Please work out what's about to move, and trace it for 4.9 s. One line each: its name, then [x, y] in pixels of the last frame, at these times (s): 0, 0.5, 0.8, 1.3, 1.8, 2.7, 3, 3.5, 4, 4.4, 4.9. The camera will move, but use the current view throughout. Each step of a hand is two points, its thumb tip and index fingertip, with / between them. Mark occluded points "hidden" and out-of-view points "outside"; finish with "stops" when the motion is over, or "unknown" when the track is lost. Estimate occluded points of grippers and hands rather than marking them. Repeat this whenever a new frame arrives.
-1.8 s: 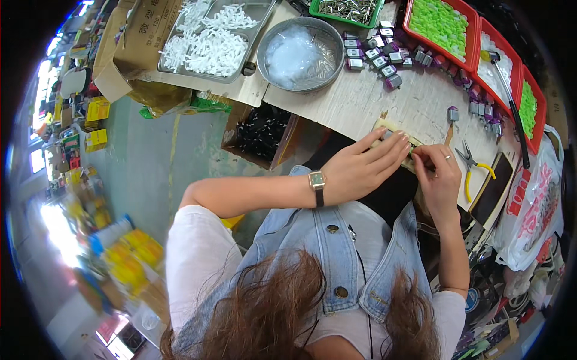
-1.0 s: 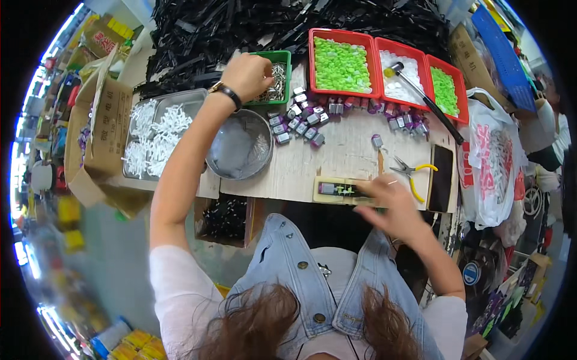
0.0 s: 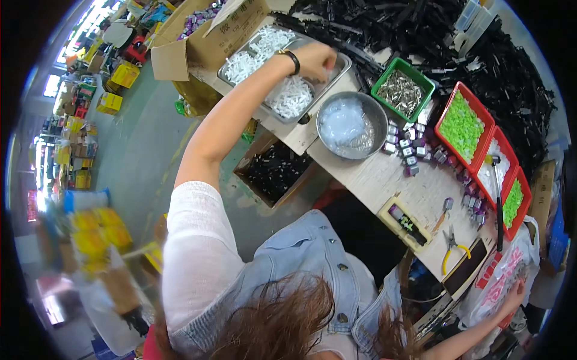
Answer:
black gearbox cover: hidden hidden hidden hidden hidden hidden hidden hidden [444, 219] [408, 228] [405, 224]
white plastic rod: hidden [360, 114] [372, 141] [400, 195] [399, 225] [419, 234] [417, 234] [417, 234] hidden hidden hidden
white plastic sleeve: hidden hidden hidden [428, 227] [410, 237] [429, 240] [427, 238] [427, 238] [427, 238] hidden hidden
left hand: [327, 73]/[325, 66] [354, 113]/[358, 109] [365, 142]/[369, 136] [386, 178]/[391, 177] [399, 211]/[400, 209] [398, 232]/[413, 227] [399, 240]/[410, 231] [403, 236]/[417, 226] [423, 220]/[442, 205] [396, 228]/[407, 217] [395, 226]/[407, 214]
right hand: [518, 282]/[520, 279] [520, 280]/[524, 265] [508, 267]/[514, 254] [427, 229]/[426, 217] [417, 240]/[424, 231] [418, 240]/[428, 241] [483, 194]/[486, 202] [508, 123]/[505, 115] [447, 243]/[458, 226] [416, 243]/[424, 234] [417, 241]/[425, 233]

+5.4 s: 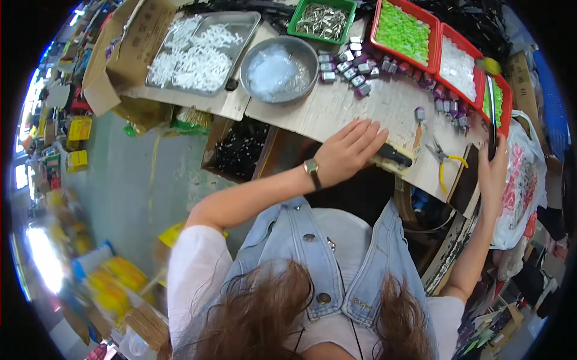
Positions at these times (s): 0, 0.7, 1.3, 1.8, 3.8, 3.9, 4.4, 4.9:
mallet with yellow and black head: [492, 112] [419, 200] [418, 169] [474, 96] stops
cream assembly jig: [386, 156] [386, 156] [386, 156] [367, 142] [360, 148] [360, 148] [373, 149] [373, 149]
black smartphone: [465, 180] [465, 180] [465, 180] [465, 180] [465, 180] [465, 180] [469, 165] [483, 162]
black gearbox cover: [389, 153] [388, 152] [381, 150] [365, 140] [242, 162] [237, 160] hidden hidden
left hand: [368, 163]/[388, 133] [367, 145]/[386, 132] [368, 161]/[365, 127] [412, 170]/[414, 158] [256, 164]/[257, 155] [247, 165]/[242, 149] [268, 10]/[279, 4] [349, 108]/[382, 103]
right hand: [483, 141]/[490, 132] [422, 205]/[428, 205] [424, 176]/[429, 174] [461, 125]/[465, 105] [342, 129]/[343, 117] [354, 119]/[357, 105] [459, 167]/[481, 156] [462, 151]/[469, 138]

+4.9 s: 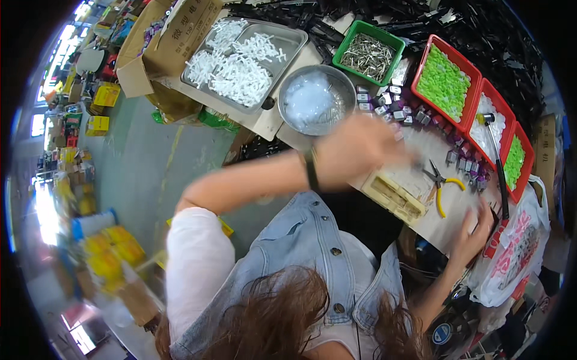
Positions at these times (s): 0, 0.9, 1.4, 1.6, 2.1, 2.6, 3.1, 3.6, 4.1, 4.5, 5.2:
black smartphone: [489, 225] [478, 236] stops
black lower gearbox shell: [408, 157] [399, 195] stops
small motor with purple cap: hidden [423, 162] [389, 185] [379, 182] stops
small green gear: hidden hidden hidden hidden hidden hidden [417, 168] [405, 193] [394, 198] [393, 192] [391, 192]
thin metal axle pin: hidden hidden hidden hidden hidden hidden [405, 168] [398, 195] [393, 200] hidden hidden
left hand: [378, 152]/[411, 155] [404, 236]/[428, 201] [385, 46]/[384, 38] [389, 51]/[388, 46] [385, 40]/[385, 41] [379, 38]/[383, 38] [403, 176]/[405, 171] [394, 200]/[396, 194] [383, 210]/[387, 201] [375, 208]/[381, 205] [377, 217]/[378, 212]
right hand: [473, 210]/[482, 200] [429, 165]/[429, 156] [392, 189]/[397, 178] [385, 190]/[385, 179] [383, 193]/[388, 184] [453, 88]/[449, 74] [421, 173]/[421, 160] [407, 196]/[411, 185] [401, 202]/[404, 199] [399, 199]/[403, 193] [481, 146]/[482, 140]

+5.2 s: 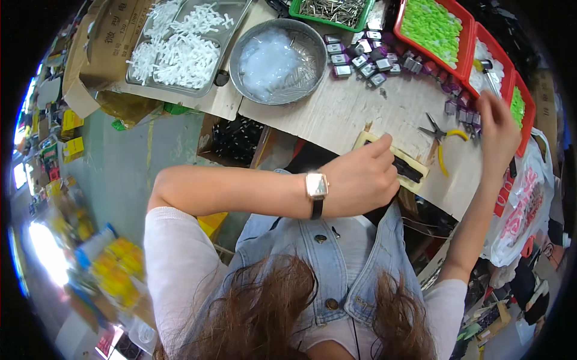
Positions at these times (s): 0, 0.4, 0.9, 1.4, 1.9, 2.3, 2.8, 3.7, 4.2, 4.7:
small green gear: hidden hidden hidden hidden hidden hidden hidden [466, 154] [395, 198] [406, 166]
small white gear: hidden hidden [426, 138] [407, 179] [391, 165] [391, 164] [391, 162] [391, 162] [391, 162] hidden
left hand: [374, 188]/[374, 182] [360, 79]/[369, 68] [413, 147]/[411, 138] [401, 187]/[396, 180] [378, 180]/[380, 177] [373, 181]/[376, 178] [377, 185]/[380, 182] [388, 213]/[389, 206] [390, 210]/[385, 202] [387, 169]/[390, 161]
right hand: [484, 98]/[485, 92] [479, 78]/[481, 75] [431, 143]/[432, 135] [406, 184]/[412, 178] [397, 169]/[399, 162] [416, 169]/[419, 153] [510, 120]/[511, 118] [471, 156]/[473, 150] [400, 204]/[405, 200] [411, 174]/[413, 168]

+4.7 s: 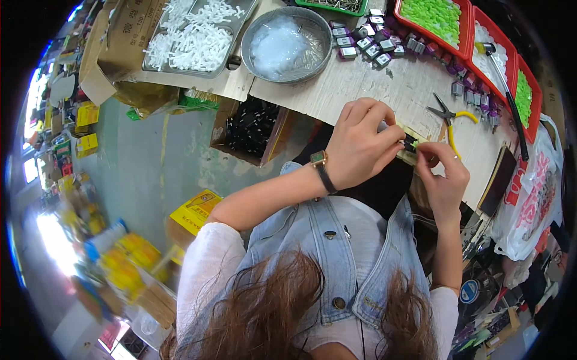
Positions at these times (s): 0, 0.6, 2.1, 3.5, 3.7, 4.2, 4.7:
white plastic rod: hidden hidden hidden [308, 60] [348, 102] [383, 144] [396, 137]
white plastic sleeve: hidden hidden hidden hidden [508, 162] [412, 159] [425, 152]
small green gear: [416, 144] [409, 141] [403, 140] [403, 140] [403, 140] hidden hidden
left hand: [396, 147]/[399, 137] [396, 146]/[396, 141] [234, 6]/[234, 2] [300, 64]/[297, 58] [328, 107]/[327, 94] [364, 147]/[364, 133] [392, 157]/[394, 136]
right hand: [422, 154]/[423, 147] [414, 150]/[417, 144] [409, 152]/[415, 134] [552, 202]/[555, 195] [500, 167]/[500, 156] [408, 164]/[422, 155] [428, 167]/[436, 152]

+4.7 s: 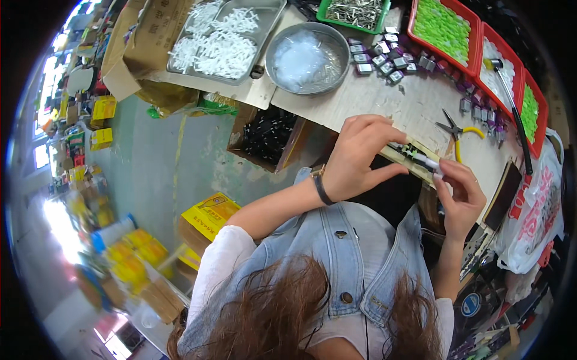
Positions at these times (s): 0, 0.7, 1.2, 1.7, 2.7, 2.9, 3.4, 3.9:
mallet with yellow and black head: [515, 109] [515, 109] hidden hidden [530, 169] [468, 212] [454, 223] [438, 191]
black gearbox cover: hidden hidden hidden [452, 21] [416, 156] [422, 157] [419, 158] [413, 153]
left hand: [401, 169]/[404, 149] [407, 164]/[419, 155] [405, 173]/[418, 160] [425, 82]/[444, 37] [398, 164]/[419, 132] [395, 176]/[422, 140] [402, 170]/[420, 142] [402, 168]/[394, 121]
right hand: [435, 180]/[442, 165] [429, 179]/[435, 166] [495, 46]/[491, 21] [489, 47]/[482, 35] [517, 185]/[515, 171] [469, 227]/[464, 223] [449, 230]/[449, 229] [440, 200]/[446, 204]

